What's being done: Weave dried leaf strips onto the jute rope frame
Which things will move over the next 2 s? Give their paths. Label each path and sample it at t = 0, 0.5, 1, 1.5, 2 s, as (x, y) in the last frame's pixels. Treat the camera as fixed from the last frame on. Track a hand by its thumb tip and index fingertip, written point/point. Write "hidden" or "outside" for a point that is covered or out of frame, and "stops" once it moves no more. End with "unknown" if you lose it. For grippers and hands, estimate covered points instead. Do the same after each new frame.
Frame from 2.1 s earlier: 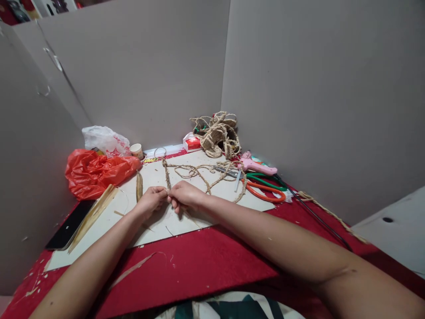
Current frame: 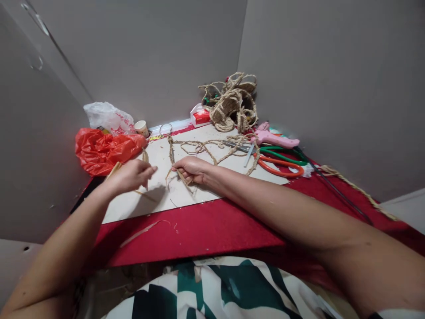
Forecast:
short thin dried leaf strip: (145, 195) (124, 187) (145, 204) (151, 200) hidden
left hand: (157, 176)/(150, 184) (123, 190)/(122, 191) (160, 171)/(157, 174) (170, 169)/(165, 172) unknown

